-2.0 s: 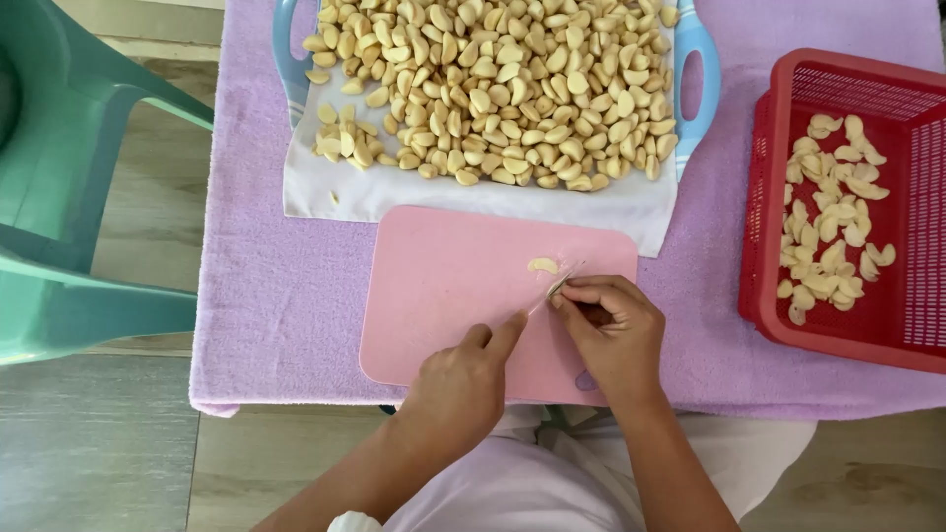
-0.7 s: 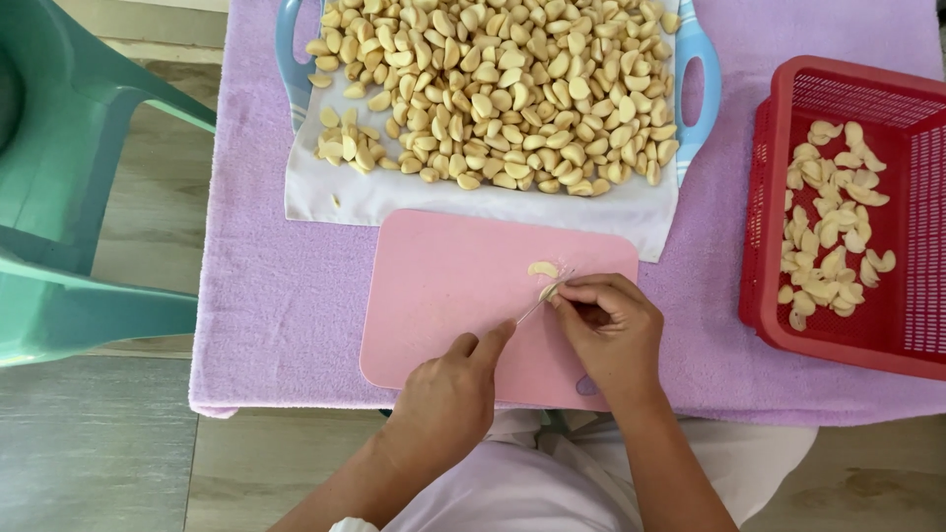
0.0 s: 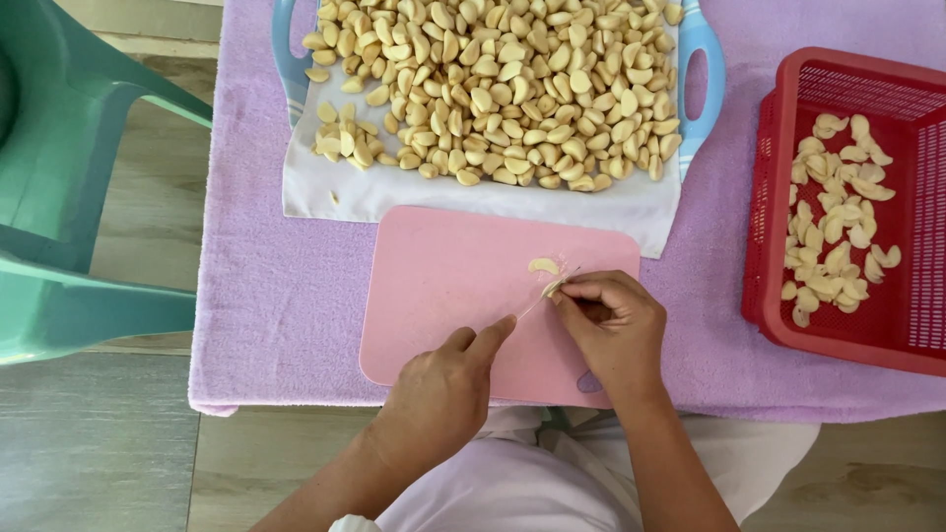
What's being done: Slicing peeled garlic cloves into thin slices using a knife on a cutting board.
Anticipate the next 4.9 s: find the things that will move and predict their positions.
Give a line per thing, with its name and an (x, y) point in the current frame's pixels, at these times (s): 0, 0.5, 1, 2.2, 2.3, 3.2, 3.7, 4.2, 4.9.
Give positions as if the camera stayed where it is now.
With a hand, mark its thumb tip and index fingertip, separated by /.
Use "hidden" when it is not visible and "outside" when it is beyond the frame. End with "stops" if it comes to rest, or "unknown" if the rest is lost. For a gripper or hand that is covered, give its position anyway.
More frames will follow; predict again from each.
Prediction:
left hand: (468, 368)/(505, 321) (484, 355)/(515, 312) (462, 375)/(504, 323) (479, 361)/(510, 316) (482, 359)/(515, 312) (467, 376)/(505, 322) (467, 373)/(505, 322) (486, 356)/(522, 305) (469, 373)/(504, 321)

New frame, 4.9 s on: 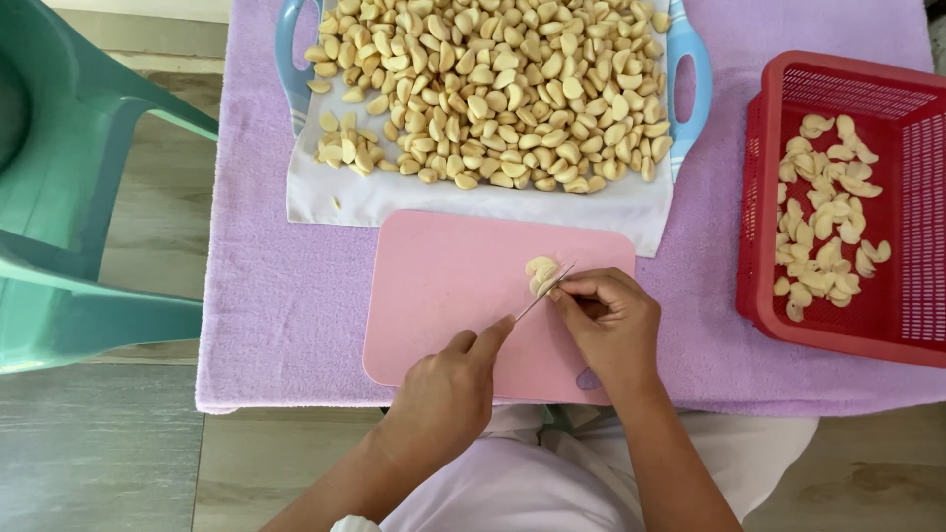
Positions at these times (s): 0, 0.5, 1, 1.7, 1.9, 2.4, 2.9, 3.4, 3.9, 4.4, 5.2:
peeled garlic clove: (554, 290) (555, 289) (555, 290) (555, 290) (556, 290) (554, 289) (557, 289) (557, 288) (553, 290) (557, 281) (344, 147)
left hand: (469, 372)/(503, 320) (466, 371)/(500, 322) (482, 356)/(507, 316) (470, 364)/(507, 315) (469, 366)/(506, 313) (469, 367)/(506, 318) (486, 353)/(520, 307) (464, 368)/(498, 321) (469, 370)/(503, 318) (473, 364)/(504, 315) (481, 364)/(505, 316)
right hand: (556, 292)/(558, 289) (554, 293)/(559, 289) (555, 291)/(558, 286) (554, 292)/(558, 283) (554, 292)/(557, 288) (555, 292)/(558, 289) (556, 292)/(558, 287) (555, 292)/(558, 287) (552, 293)/(555, 285) (559, 292)/(562, 282) (319, 176)/(301, 168)

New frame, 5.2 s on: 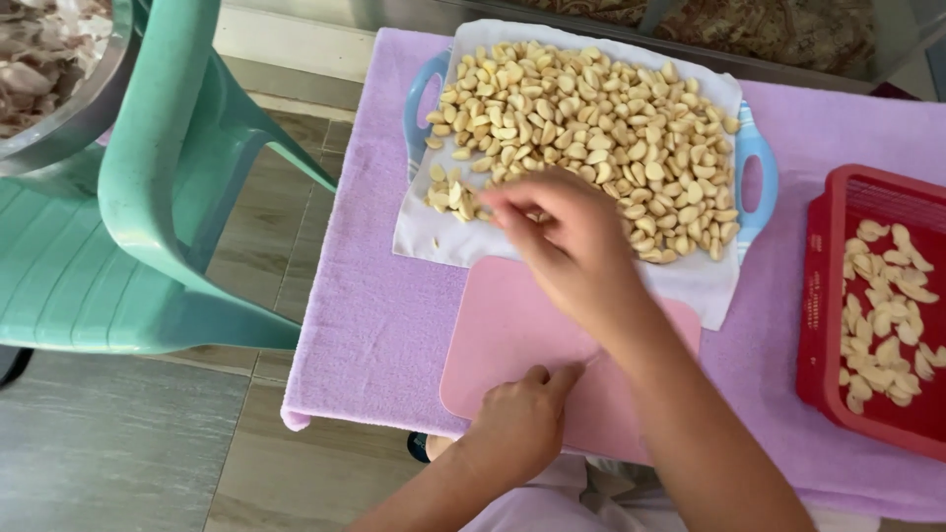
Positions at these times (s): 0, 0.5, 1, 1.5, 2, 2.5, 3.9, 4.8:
small knife: (590, 359) (603, 346) (596, 354) (604, 350) (603, 346) (602, 346) (604, 357) (609, 357)
peeled garlic clove: hidden hidden hidden hidden (648, 231) (645, 233) (631, 339) (633, 341)
left hand: (550, 408)/(576, 366) (542, 408)/(576, 362) (557, 427)/(572, 368) (549, 403)/(577, 364) (549, 400)/(576, 361) (550, 400)/(574, 361) (551, 413)/(579, 372) (544, 418)/(581, 372)

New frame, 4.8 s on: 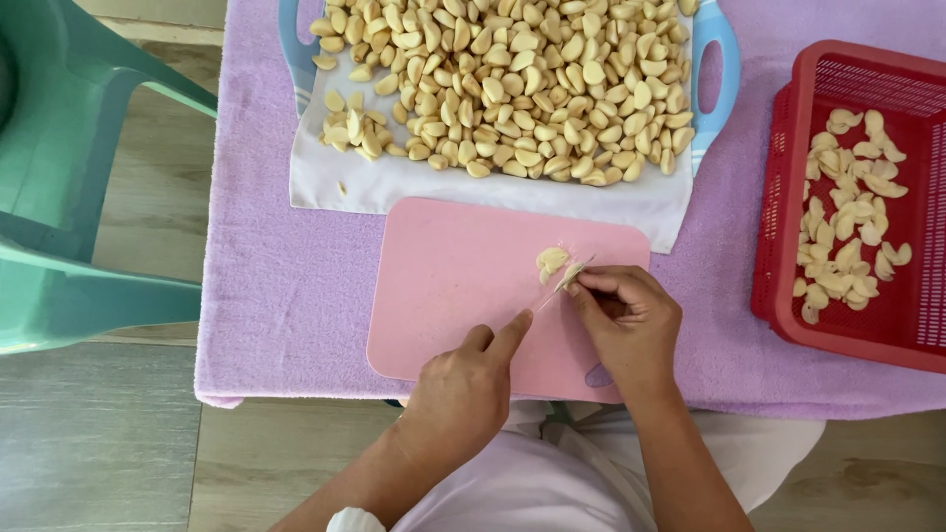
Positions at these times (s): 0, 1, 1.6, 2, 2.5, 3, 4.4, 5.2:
left hand: (484, 367)/(520, 315) (490, 364)/(523, 312) (484, 367)/(518, 315) (494, 360)/(526, 309) (501, 354)/(532, 302) (491, 360)/(522, 308) stops

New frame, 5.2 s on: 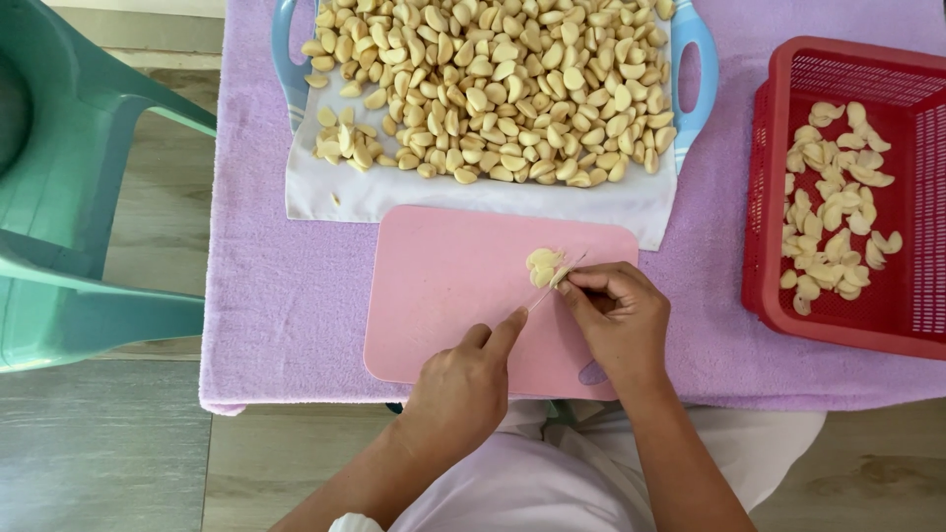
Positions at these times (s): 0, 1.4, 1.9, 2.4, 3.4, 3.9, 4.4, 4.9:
small knife: (544, 291) (540, 293) (545, 286) (547, 292) (558, 276) (553, 283) (550, 291) (550, 290)
left hand: (487, 363)/(517, 312) (480, 367)/(514, 309) (486, 358)/(520, 301) (490, 367)/(519, 311) (509, 342)/(533, 295) (493, 357)/(526, 300) (492, 371)/(525, 309) (492, 370)/(525, 308)

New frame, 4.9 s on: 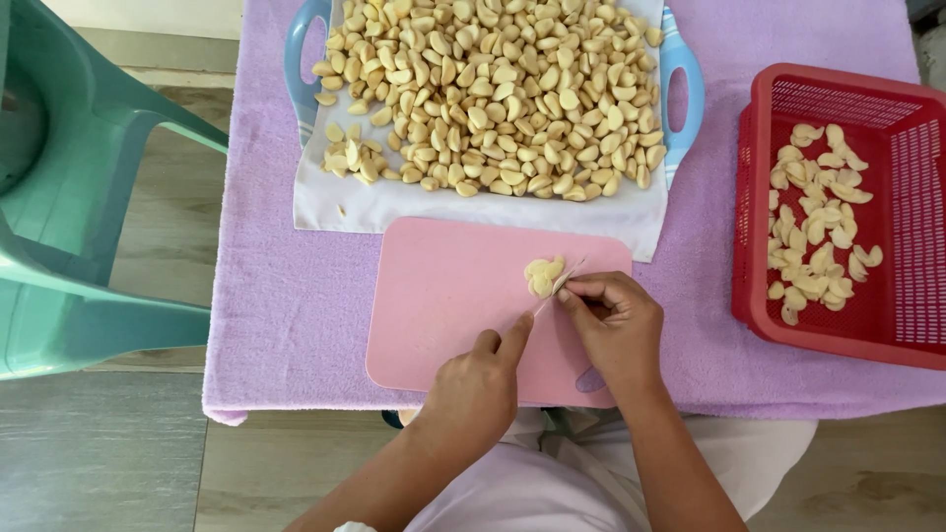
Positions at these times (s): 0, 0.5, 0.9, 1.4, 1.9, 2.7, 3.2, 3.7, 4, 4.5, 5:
left hand: (490, 378)/(523, 318) (492, 373)/(523, 315) (481, 375)/(512, 321) (484, 375)/(515, 322) (492, 369)/(520, 319) (507, 355)/(530, 310) (483, 377)/(513, 322) (484, 372)/(514, 319) (483, 376)/(514, 322) (485, 376)/(515, 322) (497, 366)/(523, 316)

